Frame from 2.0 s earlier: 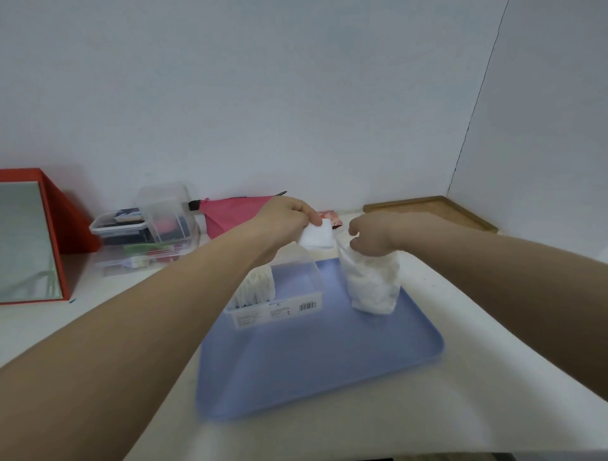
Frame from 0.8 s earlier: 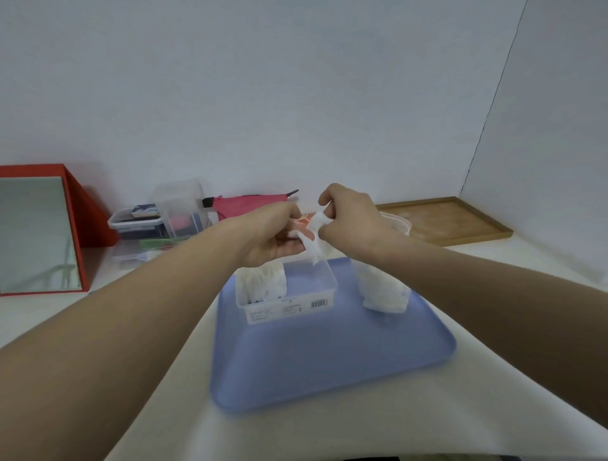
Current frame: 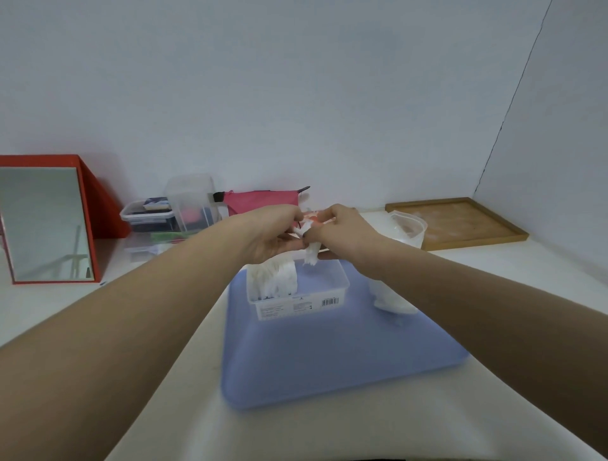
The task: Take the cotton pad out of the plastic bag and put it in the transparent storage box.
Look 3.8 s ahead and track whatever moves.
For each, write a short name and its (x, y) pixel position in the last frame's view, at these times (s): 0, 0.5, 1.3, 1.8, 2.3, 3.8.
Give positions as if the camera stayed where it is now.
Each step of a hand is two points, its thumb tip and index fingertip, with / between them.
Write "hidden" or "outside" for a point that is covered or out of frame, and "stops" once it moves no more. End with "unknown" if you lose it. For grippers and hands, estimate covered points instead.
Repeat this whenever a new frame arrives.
stack of white cotton pads: (309, 238) (312, 251) (291, 275) (292, 274) (291, 268) hidden
left hand: (302, 223)/(307, 230) (287, 227)/(294, 245) (301, 290)/(282, 261) (306, 287)/(284, 259) (306, 287)/(282, 254) (364, 247)/(367, 256)
right hand: (304, 239)/(313, 223) (328, 242)/(326, 234) (297, 265)/(305, 251) (292, 265)/(293, 265) (289, 253)/(289, 266) (386, 248)/(390, 250)

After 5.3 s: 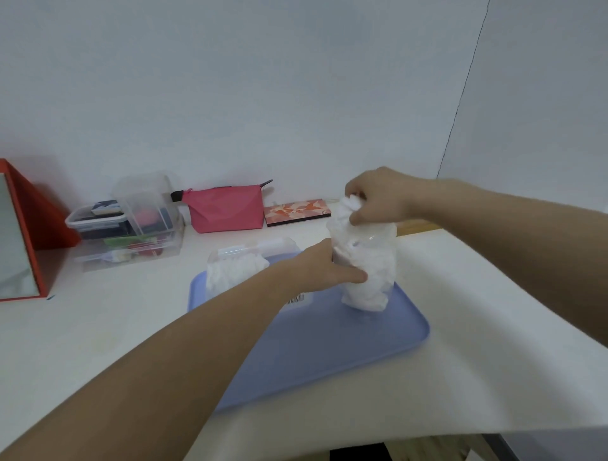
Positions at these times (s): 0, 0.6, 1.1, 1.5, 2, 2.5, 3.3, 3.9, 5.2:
stack of white cotton pads: (351, 213) (326, 195) (295, 209) (283, 218) (277, 225) (275, 225) (268, 235) (245, 252) (249, 275)
left hand: (365, 273)/(357, 263) (309, 186)/(318, 199) (282, 205)/(284, 205) (263, 221)/(263, 208) (262, 218)/(269, 212) (256, 220)/(266, 218) (240, 237)/(262, 217) (221, 247)/(239, 234) (237, 254)/(261, 256)
right hand: (352, 216)/(353, 210) (334, 189)/(317, 187) (299, 204)/(290, 202) (293, 215)/(282, 209) (286, 221)/(275, 208) (289, 219)/(282, 210) (304, 220)/(298, 205) (281, 251)/(271, 233) (286, 260)/(282, 254)

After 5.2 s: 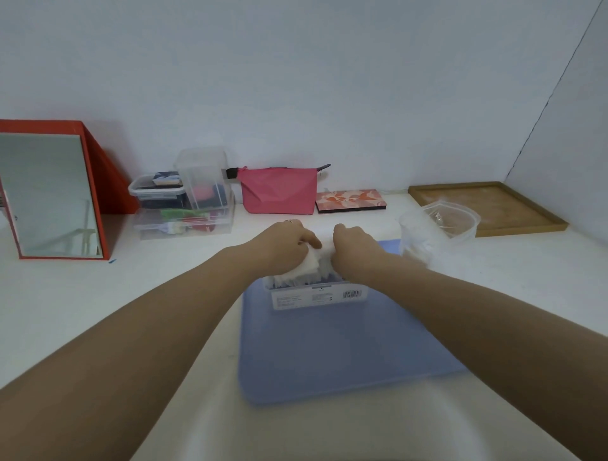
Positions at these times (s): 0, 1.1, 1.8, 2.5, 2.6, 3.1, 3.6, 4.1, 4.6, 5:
stack of white cotton pads: (306, 263) (319, 228) (342, 220) (342, 221) (344, 223) (349, 224) (322, 258) (320, 251) hidden hidden
left hand: (296, 240)/(319, 244) (319, 217)/(313, 211) (317, 229)/(326, 218) (333, 211)/(339, 215) (335, 223)/(330, 216) (336, 246)/(338, 222) (318, 262)/(322, 254) (331, 260)/(316, 239) (340, 265)/(325, 227) (412, 259)/(394, 232)
right hand: (345, 252)/(343, 245) (331, 230)/(323, 213) (360, 217)/(348, 204) (358, 220)/(357, 210) (354, 222)/(354, 211) (360, 215)/(366, 210) (339, 248)/(337, 240) (327, 252)/(327, 249) (389, 177)/(381, 173) (433, 235)/(423, 239)

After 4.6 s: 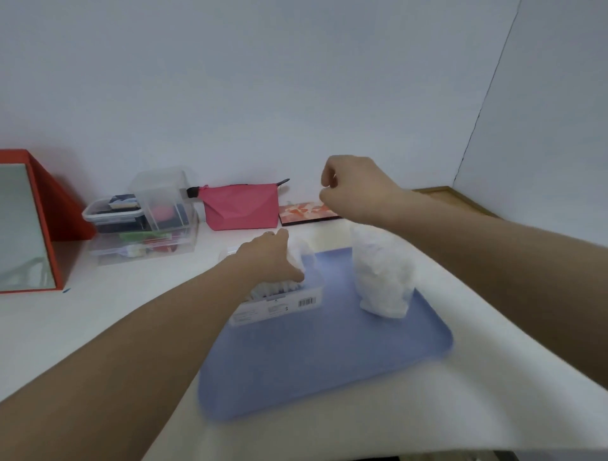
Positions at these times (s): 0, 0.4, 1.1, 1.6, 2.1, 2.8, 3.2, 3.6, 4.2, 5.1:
stack of white cotton pads: hidden hidden (375, 250) (392, 214) (293, 236) (294, 246) (292, 242) (294, 239) (293, 237) (312, 243)
left hand: (299, 274)/(285, 239) (360, 264)/(347, 240) (362, 257)/(356, 262) (360, 244)/(357, 249) (276, 251)/(290, 241) (279, 247)/(281, 236) (284, 244)/(285, 228) (284, 248)/(281, 231) (281, 251)/(283, 233) (292, 260)/(300, 244)
right hand: (331, 190)/(326, 187) (377, 241)/(371, 245) (377, 262)/(377, 254) (389, 221)/(394, 219) (295, 234)/(287, 228) (306, 249)/(297, 244) (293, 223)/(286, 231) (296, 234)/(292, 237) (299, 236)/(290, 229) (321, 244)/(325, 229)

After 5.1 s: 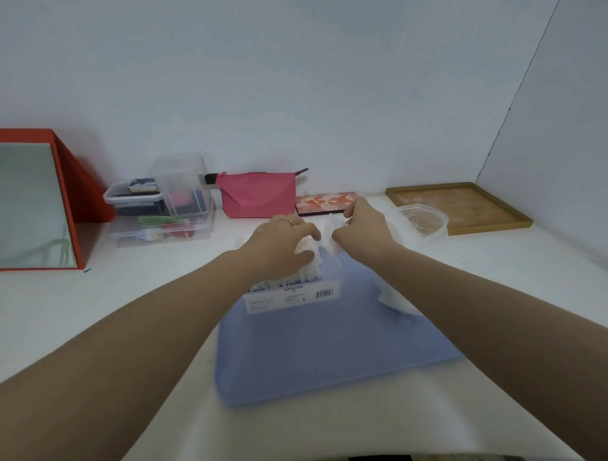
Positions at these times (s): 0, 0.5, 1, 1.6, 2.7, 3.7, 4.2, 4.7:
stack of white cotton pads: (332, 234) (305, 259) (300, 256) (306, 255) hidden hidden hidden hidden
stack of white cotton pads: hidden hidden hidden hidden hidden (414, 270) (415, 257) (419, 175)
left hand: (310, 250)/(318, 235) (301, 267)/(310, 252) (315, 268)/(298, 240) (315, 259)/(305, 245) (397, 281)/(380, 250) (393, 289)/(379, 263) (397, 288)/(379, 264) (376, 205)/(376, 201)
right hand: (341, 236)/(345, 221) (312, 246)/(313, 231) (302, 244)/(309, 245) (303, 225)/(298, 240) (405, 283)/(385, 258) (410, 280)/(402, 265) (414, 270)/(403, 257) (414, 186)/(406, 179)

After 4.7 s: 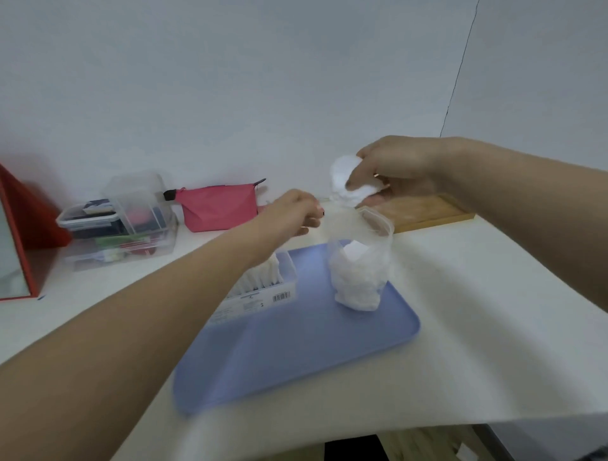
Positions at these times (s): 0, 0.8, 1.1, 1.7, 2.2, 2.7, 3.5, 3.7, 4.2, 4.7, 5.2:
stack of white cotton pads: (351, 180) (294, 218) (284, 229) (278, 228) (274, 225) (272, 223) (270, 261) (257, 272) (262, 268) (267, 267) (273, 265)
left hand: (319, 209)/(320, 206) (288, 213)/(282, 209) (269, 216)/(271, 215) (264, 216)/(280, 215) (272, 225)/(276, 212) (272, 222)/(271, 208) (257, 275)/(264, 259) (258, 276)/(262, 260) (274, 277)/(262, 251) (283, 277)/(263, 248) (279, 272)/(262, 251)
right hand: (347, 190)/(342, 183) (307, 231)/(297, 223) (301, 240)/(287, 235) (293, 230)/(293, 214) (289, 230)/(280, 226) (279, 223)/(273, 222) (283, 249)/(277, 257) (270, 264)/(263, 261) (263, 261)/(258, 260) (254, 236)/(256, 252) (275, 219)/(276, 221)

